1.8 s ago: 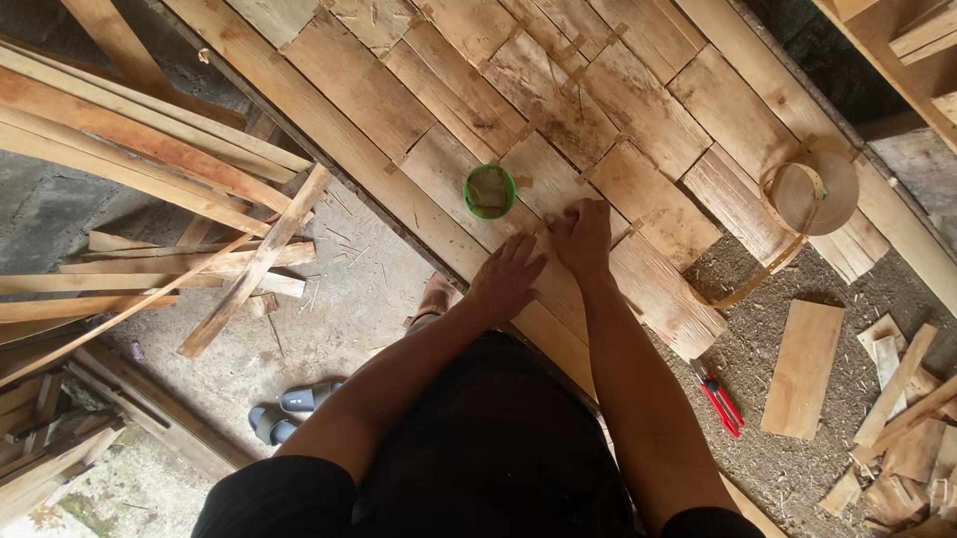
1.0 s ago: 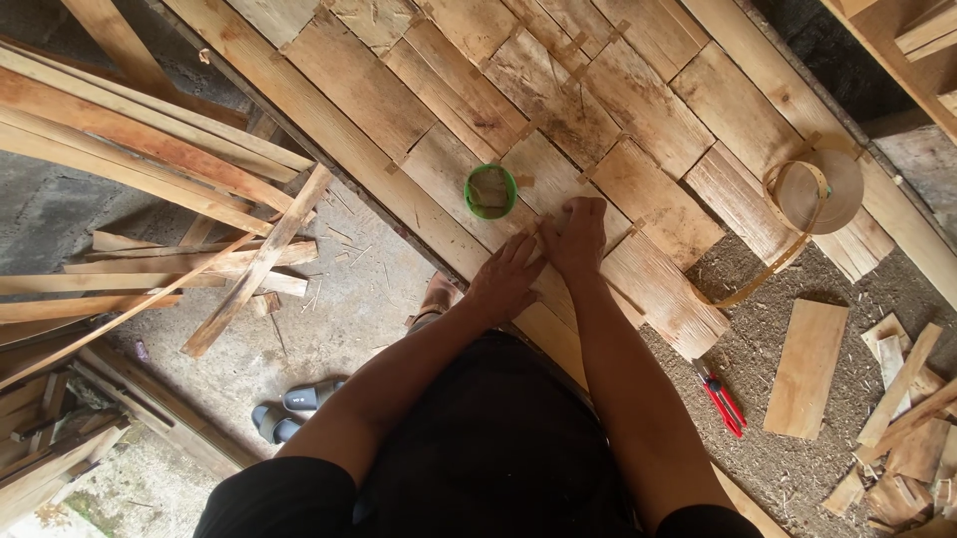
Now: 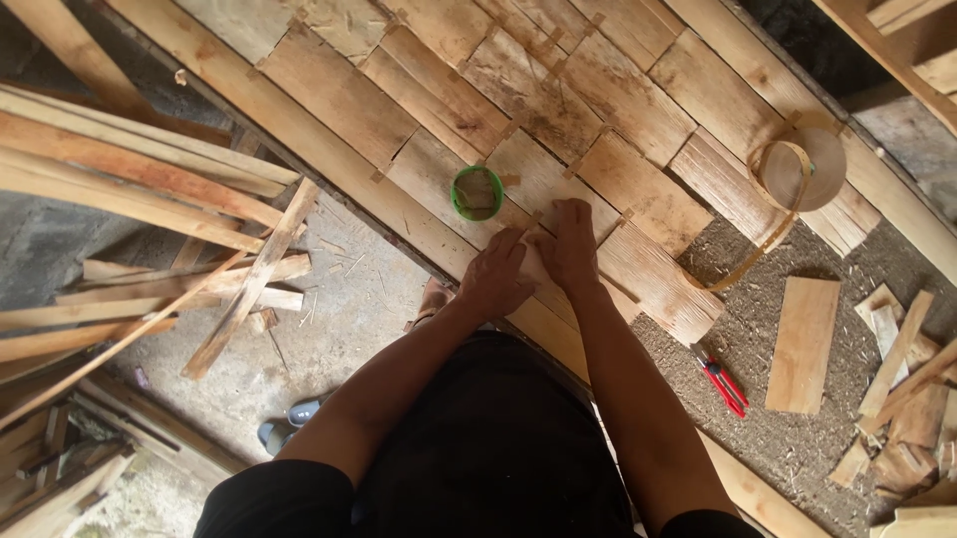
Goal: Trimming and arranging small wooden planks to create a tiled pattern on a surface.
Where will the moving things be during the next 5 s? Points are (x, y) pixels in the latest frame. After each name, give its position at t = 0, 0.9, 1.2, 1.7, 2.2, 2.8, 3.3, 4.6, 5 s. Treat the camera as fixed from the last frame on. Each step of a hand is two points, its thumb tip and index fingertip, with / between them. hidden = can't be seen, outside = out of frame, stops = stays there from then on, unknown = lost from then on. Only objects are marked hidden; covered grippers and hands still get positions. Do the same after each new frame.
red utility knife: (721, 383) (721, 383) (721, 383) (721, 383) (721, 383) (721, 383) (721, 383) (757, 438) (845, 480)
left hand: (535, 289)/(523, 253) (415, 306)/(420, 266) (417, 331)/(415, 287) (583, 363)/(592, 319) (589, 353)/(602, 312) (585, 348)/(598, 308) (585, 348)/(596, 306) (585, 354)/(590, 306) (600, 381)/(601, 341)
right hand: (533, 238)/(554, 202) (518, 463)/(534, 457) (517, 474)/(511, 459) (545, 472)/(541, 462) (547, 489)/(545, 474) (553, 509)/(550, 494) (548, 471)/(547, 465) (686, 407)/(704, 398) (771, 442)/(782, 443)

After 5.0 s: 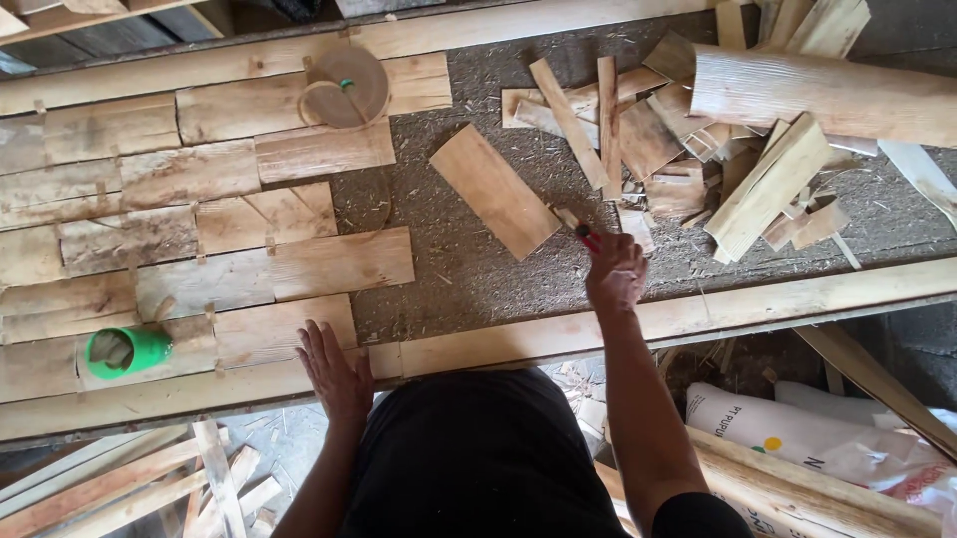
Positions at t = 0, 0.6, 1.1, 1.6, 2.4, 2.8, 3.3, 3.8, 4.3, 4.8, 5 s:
red utility knife: (591, 239) (640, 259) stops
small rectangular tan wooden plank: (495, 191) (495, 191) (495, 191) (495, 191) (495, 191) (504, 205) (530, 224) (545, 156) (577, 149) (567, 295) (566, 321)
long wide wood veneer sheet: (830, 97) (830, 97) (818, 104) (852, 66) (632, 187) (651, 137) (663, 170) (639, 202) (637, 206) (619, 216) (621, 222)
left hand: (364, 349)/(323, 324) (373, 356)/(334, 332) (368, 354)/(325, 336) (382, 327)/(347, 304) (444, 216)/(446, 204) (474, 111)/(481, 113) (482, 175)/(483, 195) (438, 226)/(442, 242) (446, 235)/(445, 235) (444, 234)/(442, 242) (445, 245)/(444, 249)
right hand: (592, 247)/(603, 238) (665, 168)/(678, 163) (712, 112)/(697, 118) (730, 98)/(725, 103) (475, 273)/(489, 250) (487, 240)/(518, 194) (518, 233)/(558, 195) (561, 236)/(587, 212) (583, 229)/(613, 208) (570, 327)/(609, 283) (579, 372)/(619, 328)

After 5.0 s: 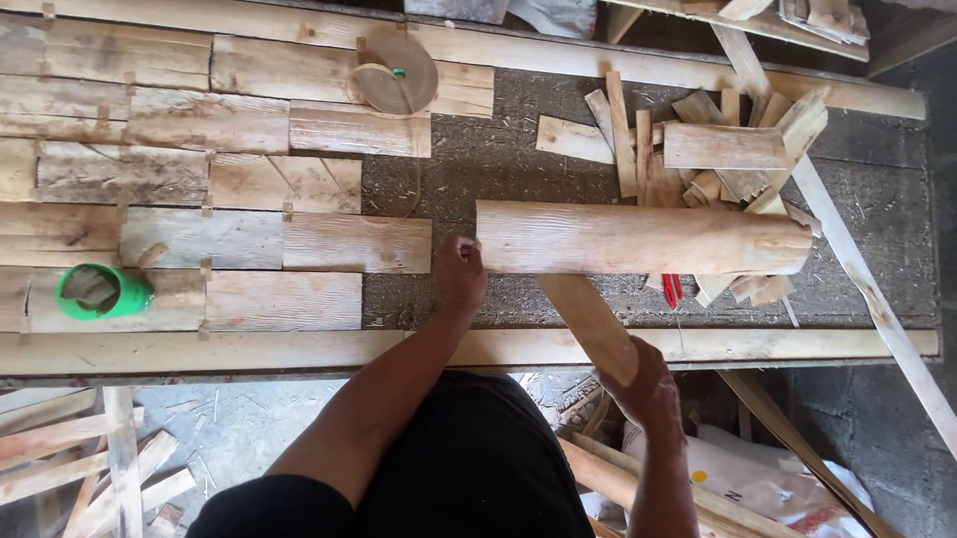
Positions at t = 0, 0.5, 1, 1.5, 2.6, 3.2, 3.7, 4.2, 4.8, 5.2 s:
small rectangular tan wooden plank: (592, 323) (601, 302) (540, 227) (541, 225) (547, 226) stops
long wide wood veneer sheet: (640, 239) (662, 246) (688, 229) (686, 232) (685, 222) (672, 218) (667, 213) (676, 210) (700, 210) (728, 211)
left hand: (475, 242)/(473, 245) (465, 239)/(461, 225) (468, 245)/(460, 230) (485, 234)/(475, 229) (483, 232)/(477, 233) (488, 228)/(479, 207) (491, 229)/(483, 209) (495, 231)/(481, 214) (484, 228)/(482, 216) (487, 230)/(479, 212)
right hand: (596, 374)/(633, 335) (618, 353)/(648, 301) (580, 257)/(583, 201) (570, 261)/(575, 202) (603, 237)/(609, 229) (602, 237)/(610, 229) (605, 235)/(611, 227) stops

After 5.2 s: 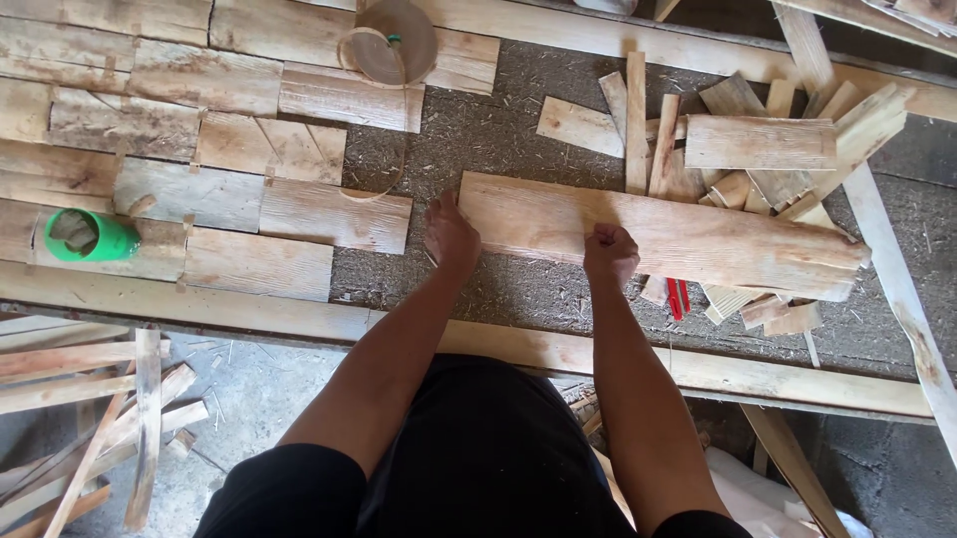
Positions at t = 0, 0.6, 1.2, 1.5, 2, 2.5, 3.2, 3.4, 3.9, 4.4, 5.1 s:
red utility knife: (677, 296) (677, 296) (677, 296) (645, 286) (631, 284) (655, 296) (631, 284) (602, 244) (585, 224) stops
small rectangular tan wooden plank: (522, 218) (526, 220) (525, 216) (499, 220) (490, 219) (503, 215) (510, 210) stops
long wide wood veneer sheet: (658, 238) (688, 245) (672, 241) stops
left hand: (460, 215)/(454, 196) (475, 226)/(482, 190) (549, 238)/(557, 219) (538, 227)/(537, 217) (528, 235)/(529, 220) (540, 234)/(542, 218) (552, 241)/(549, 219) (551, 235)/(549, 219) (558, 244)/(553, 221) (559, 240)/(555, 218) (537, 248)/(559, 211)
right hand: (594, 233)/(598, 227) (588, 236)/(593, 230) (602, 240)/(610, 231) (638, 281)/(662, 272) (628, 276)/(641, 275) (667, 309)/(674, 301) (628, 310)/(646, 274) (600, 288)/(622, 234) (575, 271)/(602, 218) (576, 268)/(598, 217) (585, 266)/(600, 221)

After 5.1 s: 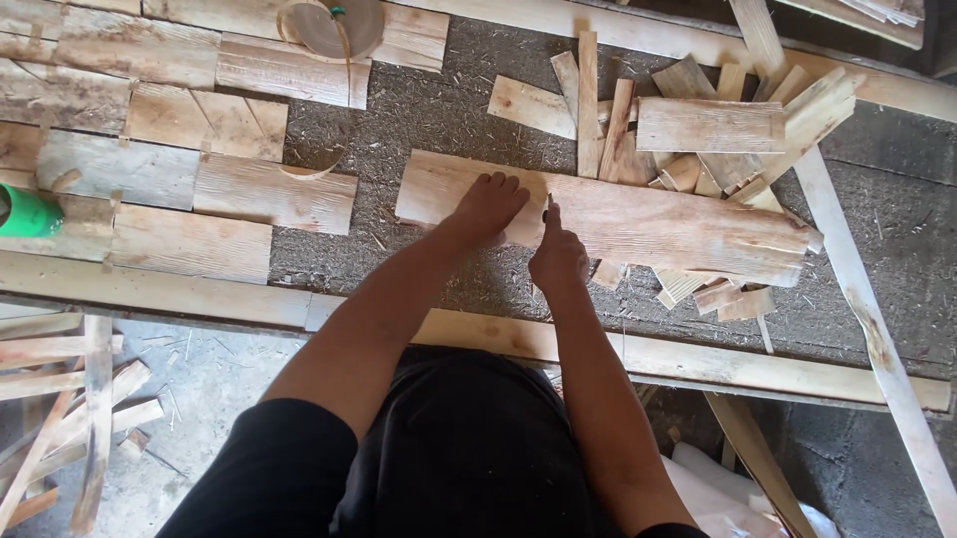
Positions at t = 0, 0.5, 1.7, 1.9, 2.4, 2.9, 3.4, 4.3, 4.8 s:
red utility knife: (549, 214) (552, 212) (553, 211) (557, 215) (562, 218) (561, 217) (558, 216) (547, 235) (543, 279)
small rectangular tan wooden plank: (471, 196) (506, 214) (522, 208) stops
left hand: (498, 236)/(517, 196) (475, 299)/(526, 243) (503, 285)/(533, 217) stops
right hand: (545, 252)/(558, 205) (550, 253)/(560, 203) (556, 241)/(555, 208) (566, 234)/(560, 205) (575, 234)/(560, 202) (574, 235)/(559, 203) (568, 234)/(559, 201) (550, 270)/(551, 226) (546, 316)/(548, 269)

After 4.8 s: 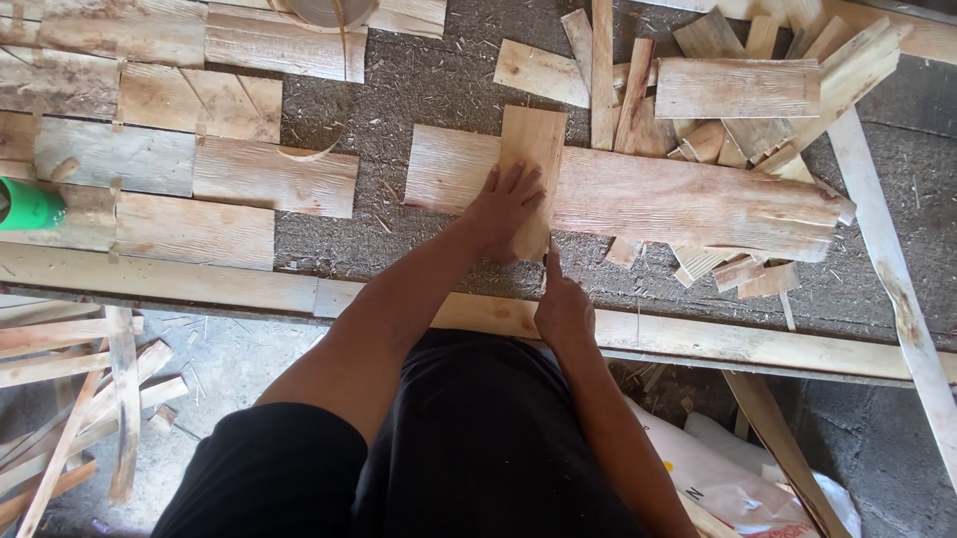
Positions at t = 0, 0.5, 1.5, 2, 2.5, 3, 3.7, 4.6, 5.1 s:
red utility knife: (550, 257) (560, 181) (550, 204) (545, 252) (564, 209) (556, 176) (555, 177) (548, 265) (563, 177)
left hand: (511, 260)/(541, 191) (515, 251)/(539, 182) (527, 216)/(540, 180) (518, 250)/(539, 182) (518, 250)/(537, 184) (524, 227)/(539, 185) (518, 249)/(540, 186) (518, 254)/(540, 185) (526, 226)/(542, 179)
right hand: (552, 296)/(555, 247) (560, 224)/(570, 176) (551, 236)/(552, 195) (551, 286)/(550, 243) (564, 241)/(574, 199) (552, 213)/(565, 168) (559, 207)/(561, 167) (554, 296)/(553, 255) (560, 210)/(574, 169)

